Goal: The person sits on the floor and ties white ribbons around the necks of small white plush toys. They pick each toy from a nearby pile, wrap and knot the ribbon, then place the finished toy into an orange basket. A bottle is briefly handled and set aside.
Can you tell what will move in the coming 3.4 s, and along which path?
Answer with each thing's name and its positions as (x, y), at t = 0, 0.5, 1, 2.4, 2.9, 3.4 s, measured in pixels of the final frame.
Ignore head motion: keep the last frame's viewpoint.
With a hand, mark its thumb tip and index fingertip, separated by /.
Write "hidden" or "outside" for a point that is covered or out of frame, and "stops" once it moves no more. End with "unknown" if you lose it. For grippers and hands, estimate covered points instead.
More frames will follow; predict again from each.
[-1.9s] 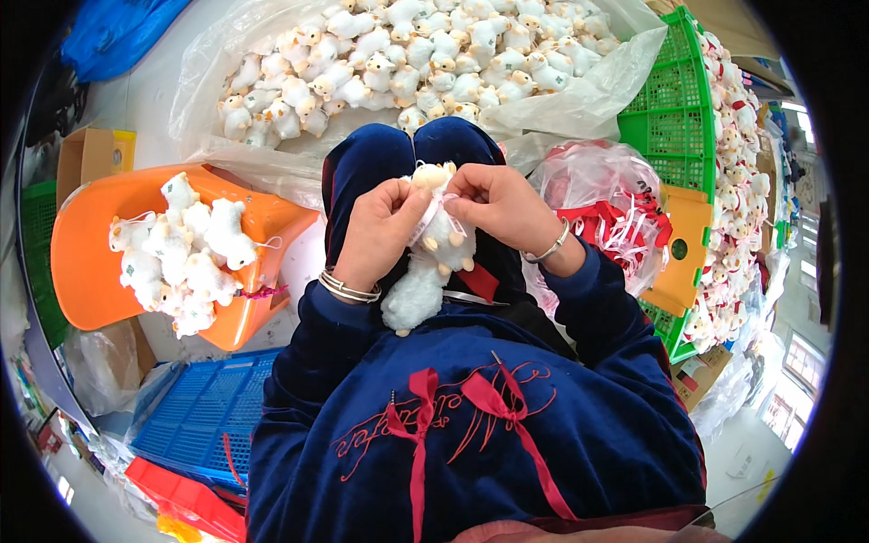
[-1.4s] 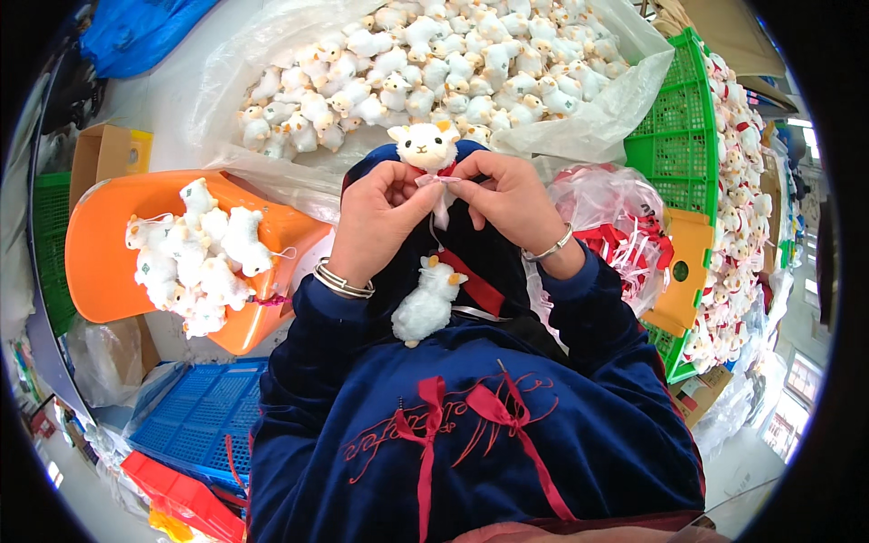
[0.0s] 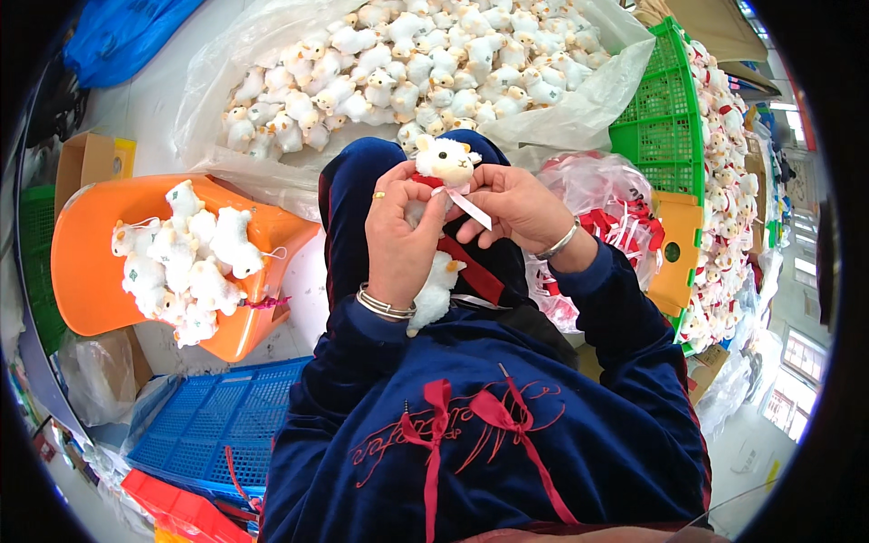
white plush sheep toy: (443, 176) (434, 187) stops
left hand: (444, 198)/(432, 198) (427, 195)/(430, 200) (431, 192)/(429, 201) (416, 208)/(412, 202) (430, 193)/(424, 201) (423, 190)/(425, 203)
right hand: (464, 190)/(456, 195) (450, 192)/(454, 195) (458, 209)/(461, 202) (447, 200)/(443, 195) (457, 194)/(455, 186) (451, 202)/(459, 194)

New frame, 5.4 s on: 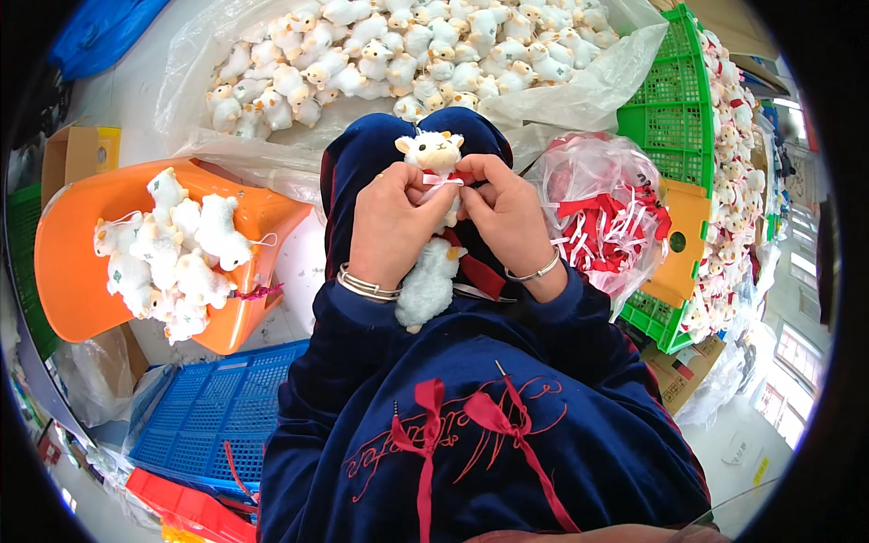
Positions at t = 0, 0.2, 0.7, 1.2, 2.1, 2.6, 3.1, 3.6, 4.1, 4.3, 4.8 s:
left hand: (444, 189)/(425, 192) (445, 192)/(423, 192) (448, 191)/(427, 193) (434, 182)/(425, 187) (444, 187)/(415, 193) (436, 189)/(413, 192) (425, 195)/(410, 174) (428, 225)/(413, 191) (431, 217)/(415, 189) (436, 232)/(414, 190) (424, 201)/(412, 189)
right hand: (463, 189)/(458, 174) (461, 186)/(458, 177) (459, 172)/(465, 179) (458, 166)/(463, 176) (453, 174)/(452, 184) (458, 165)/(454, 180) (468, 177)/(466, 168) (451, 213)/(462, 186) (437, 236)/(456, 180) (441, 228)/(452, 175) (459, 212)/(468, 168)

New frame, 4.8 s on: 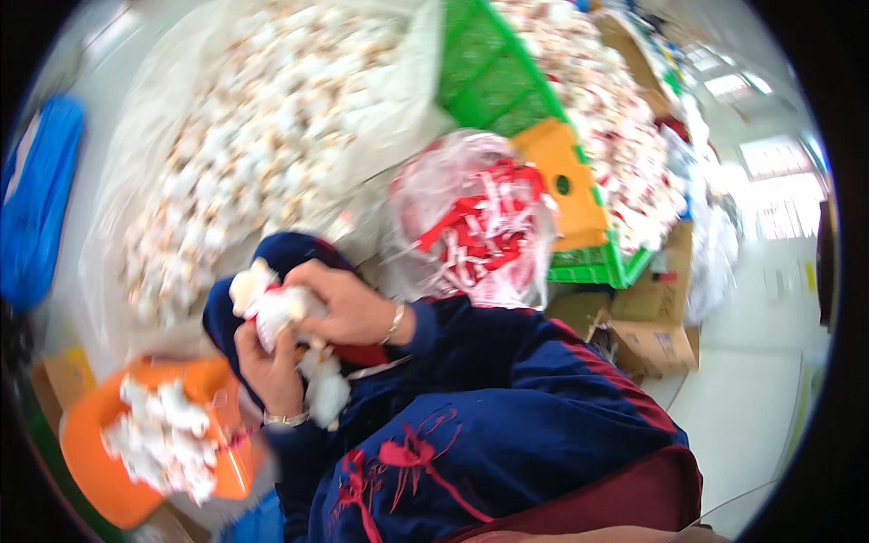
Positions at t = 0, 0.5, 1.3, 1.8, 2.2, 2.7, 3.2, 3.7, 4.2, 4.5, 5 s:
white plush sheep toy: (272, 303) (313, 244) hidden hidden hidden hidden hidden hidden hidden hidden hidden
red scarf with white ribbon ties: (267, 297) (298, 236) hidden hidden hidden hidden hidden hidden hidden hidden hidden
clear drinking bottle: hidden hidden hidden outside outside outside outside outside hidden hidden (251, 478)
cream bottle cap with strap: hidden hidden hidden outside outside outside outside outside hidden hidden (230, 495)
left hand: (280, 325)/(269, 321) (298, 297)/(281, 279) (260, 321)/(256, 309) outside outside outside outside outside unknown
right hand: (299, 324)/(286, 286) (318, 263)/(318, 221) (300, 272)/(291, 264) (212, 253)/(209, 252) (211, 242)/(209, 240) (211, 241)/(208, 238) (213, 231)/(208, 227) (216, 243)/(213, 239) (214, 243)/(211, 240) (178, 261)/(174, 256) (238, 528)/(186, 501)

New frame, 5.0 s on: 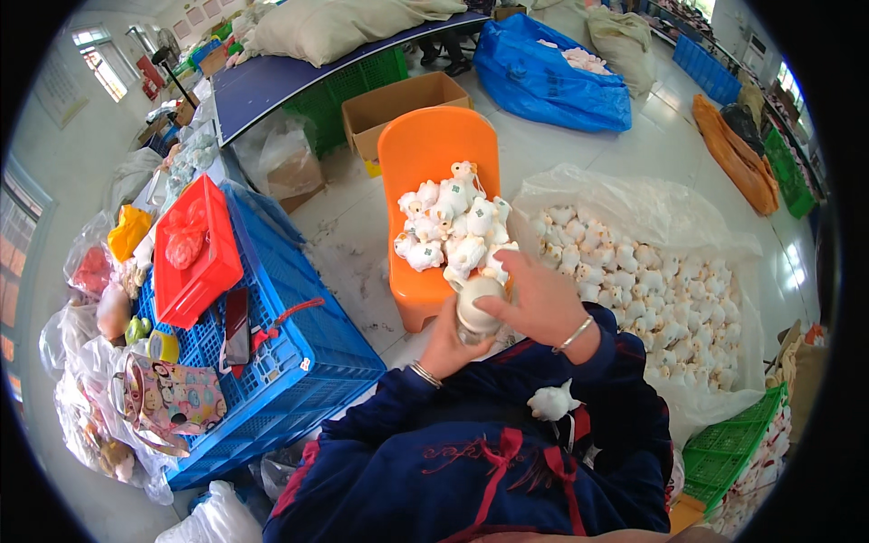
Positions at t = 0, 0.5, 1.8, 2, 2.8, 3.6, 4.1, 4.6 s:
clear drinking bottle: (475, 320) (483, 341) (486, 336) (480, 337) (486, 330) (482, 372) (495, 378) (491, 368)
cream bottle cap with strap: (481, 299) (490, 317) (513, 295) (541, 271) (488, 274) (521, 304) (530, 313) (524, 299)
left hand: (494, 341)/(467, 289) (495, 360)/(491, 319) (492, 352)/(487, 308) (483, 360)/(483, 305) (489, 358)/(498, 296) (486, 406)/(516, 355) (494, 401)/(519, 360) (477, 412)/(521, 336)
right hand: (482, 300)/(504, 258) (478, 332)/(497, 314) (526, 318)/(511, 280) (549, 290)/(545, 255) (510, 309)/(504, 282) (543, 341)/(509, 344) (558, 340)/(514, 344) (551, 332)/(514, 320)

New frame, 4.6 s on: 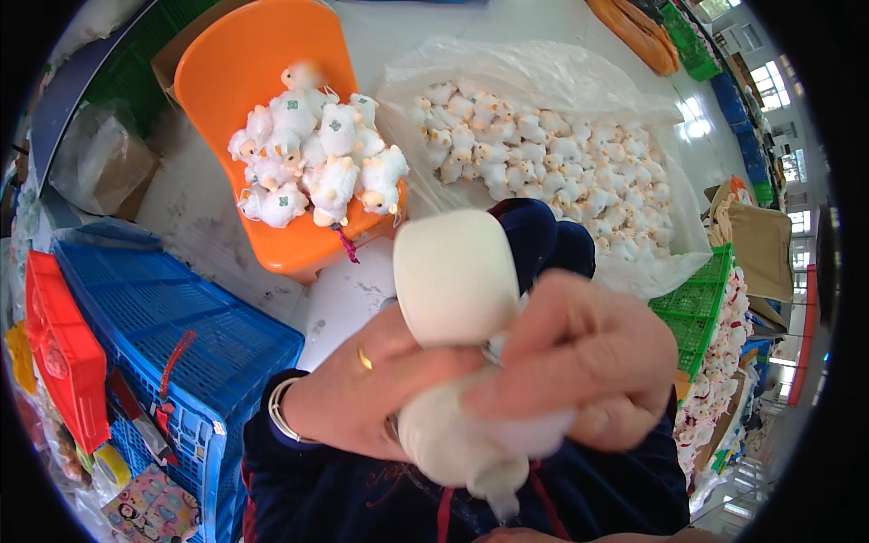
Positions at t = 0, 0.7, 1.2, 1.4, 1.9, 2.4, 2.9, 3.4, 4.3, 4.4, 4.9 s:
clear drinking bottle: (448, 421) (423, 298) (416, 284) (428, 302) (387, 291) (378, 305) (377, 301) (370, 278) (80, 445) (62, 453) (104, 453)
cream bottle cap with strap: (456, 277) (399, 223) (383, 209) (408, 214) (441, 212) (405, 261) (390, 267) (383, 232) hidden hidden (69, 459)
left hand: (443, 439)/(470, 338) (441, 332)/(423, 238) (431, 322)/(413, 235) (432, 330)/(434, 249) (405, 324)/(386, 237) (404, 318)/(384, 231) (400, 315)/(371, 230) (406, 297)/(354, 216) (87, 426)/(37, 403) unknown
right hand: (576, 434)/(478, 388) (462, 258)/(442, 236) (475, 249)/(447, 201) (438, 206)/(413, 176) (453, 242)/(424, 179) (436, 279)/(387, 228) (373, 245)/(401, 218) (384, 241)/(392, 204) (433, 196)/(426, 180) (457, 194)/(452, 185) (497, 212)/(487, 205)

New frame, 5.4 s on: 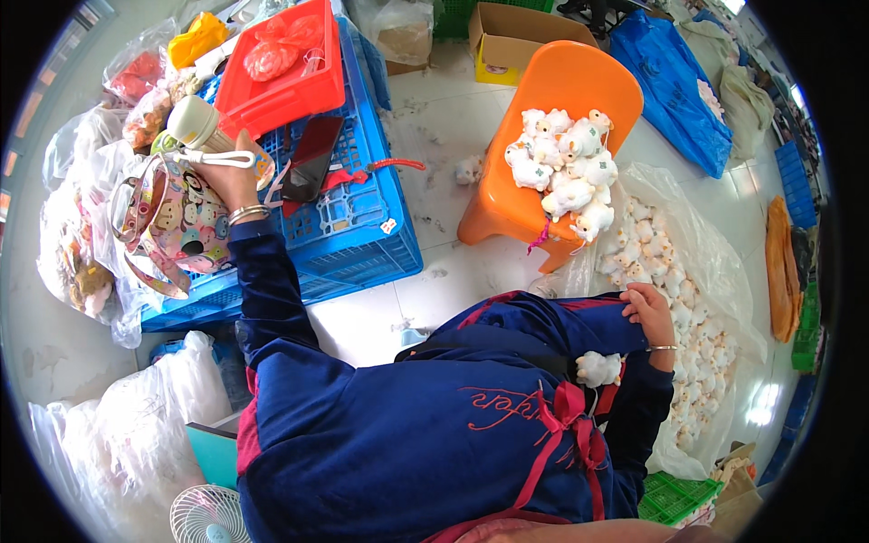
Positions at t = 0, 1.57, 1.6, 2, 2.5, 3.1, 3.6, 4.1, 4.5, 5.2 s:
white plush sheep toy: (597, 368) (587, 382) (586, 381) (578, 406) (582, 395) (585, 383) (588, 377) (613, 361) stops
red scarf with white ribbon ties: hidden (593, 390) (593, 387) (622, 385) (601, 385) (597, 394) (629, 400) (663, 366) (604, 273) hidden
left hand: (242, 132)/(196, 137) (573, 388)/(598, 367) (573, 386)/(599, 368) (558, 415)/(599, 410) (569, 409)/(611, 401) (577, 378)/(623, 374) (595, 364)/(620, 361) (651, 354)/(645, 354) (550, 260)/(545, 259) (399, 135)/(402, 124)
right hand: (632, 292)/(627, 287) (586, 398)/(590, 401) (583, 399)/(588, 401) (615, 401)/(610, 399) (602, 398)/(601, 395) (591, 397)/(595, 391) (627, 408)/(626, 410) (686, 369)/(681, 373) (645, 308)/(640, 301) (671, 357)/(667, 352)

